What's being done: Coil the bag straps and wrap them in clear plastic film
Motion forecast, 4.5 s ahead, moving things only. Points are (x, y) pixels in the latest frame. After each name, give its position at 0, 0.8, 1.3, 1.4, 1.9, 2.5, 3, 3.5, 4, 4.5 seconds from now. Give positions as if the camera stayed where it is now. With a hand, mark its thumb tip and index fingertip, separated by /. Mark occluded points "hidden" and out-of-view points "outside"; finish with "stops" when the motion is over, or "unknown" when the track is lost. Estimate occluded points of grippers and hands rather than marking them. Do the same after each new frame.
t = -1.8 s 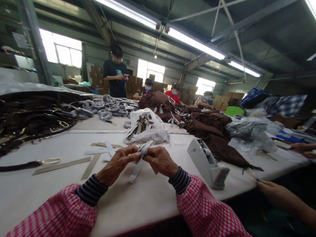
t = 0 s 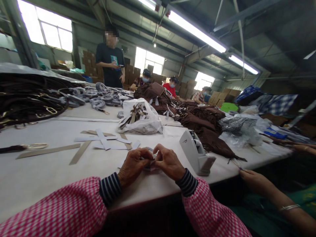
coiled strap in clear film: (151, 161) (151, 157) (156, 163) (155, 163) (150, 155) (151, 149) (142, 144) stops
paper band strip: (153, 157) (152, 157) (152, 164) (151, 165) (149, 158) (146, 151) (143, 146) (145, 149) (146, 149) (145, 144)
left hand: (154, 160)/(153, 162) (152, 167)/(153, 163) (155, 169)/(157, 165) (155, 169)/(157, 165) (154, 170)/(152, 169) (147, 152)/(146, 155) (145, 148)/(142, 150) (145, 153)/(143, 150) (147, 153)/(144, 151) (147, 148)/(144, 151)
right hand: (153, 164)/(153, 159) (151, 163)/(152, 163) (154, 162)/(154, 166) (154, 162)/(153, 165) (152, 167)/(152, 167) (157, 161)/(147, 148) (166, 156)/(162, 141) (211, 153)/(211, 158) (216, 156)/(215, 158) (210, 167)/(215, 175)

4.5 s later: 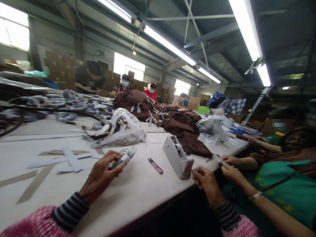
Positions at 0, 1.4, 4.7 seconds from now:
coiled strap in clear film: (123, 158) (126, 167) hidden
paper band strip: (125, 159) (126, 166) hidden
dark strap with gold clasps: outside outside (23, 162)
left hand: (128, 163)/(125, 166) (126, 161)/(123, 172) (36, 165)/(40, 164)
right hand: (190, 171)/(195, 178) (129, 161)/(132, 170) unknown

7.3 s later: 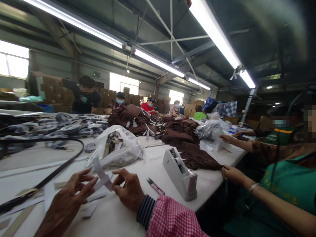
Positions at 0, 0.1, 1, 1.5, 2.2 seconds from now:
white paper strip: (101, 173) (100, 175) (102, 176) (102, 172) (104, 188)
left hand: (98, 175)/(94, 171) (101, 178)/(99, 177) (104, 181)/(101, 185) (105, 183)/(98, 194) (95, 212)/(98, 205)
right hand: (114, 187)/(112, 172) (110, 191)/(109, 177) (100, 190)/(111, 191) (112, 174)/(114, 165) (122, 176)/(120, 172)

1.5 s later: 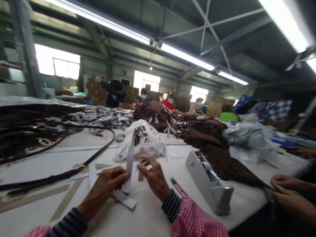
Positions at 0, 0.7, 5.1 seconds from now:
white paper strip: (130, 163) (132, 179) hidden
dark strap with gold clasps: (62, 176) (62, 176) (28, 162)
left hand: (133, 174)/(127, 183) (125, 200)/(127, 193) outside/(2, 131)
right hand: (138, 167)/(140, 159) (146, 171)/(144, 166) (49, 164)/(47, 163)

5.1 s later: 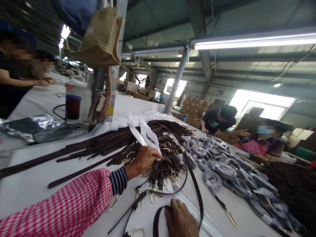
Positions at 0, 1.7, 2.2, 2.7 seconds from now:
bunch of clear film sleeves: (147, 137) hidden outside hidden

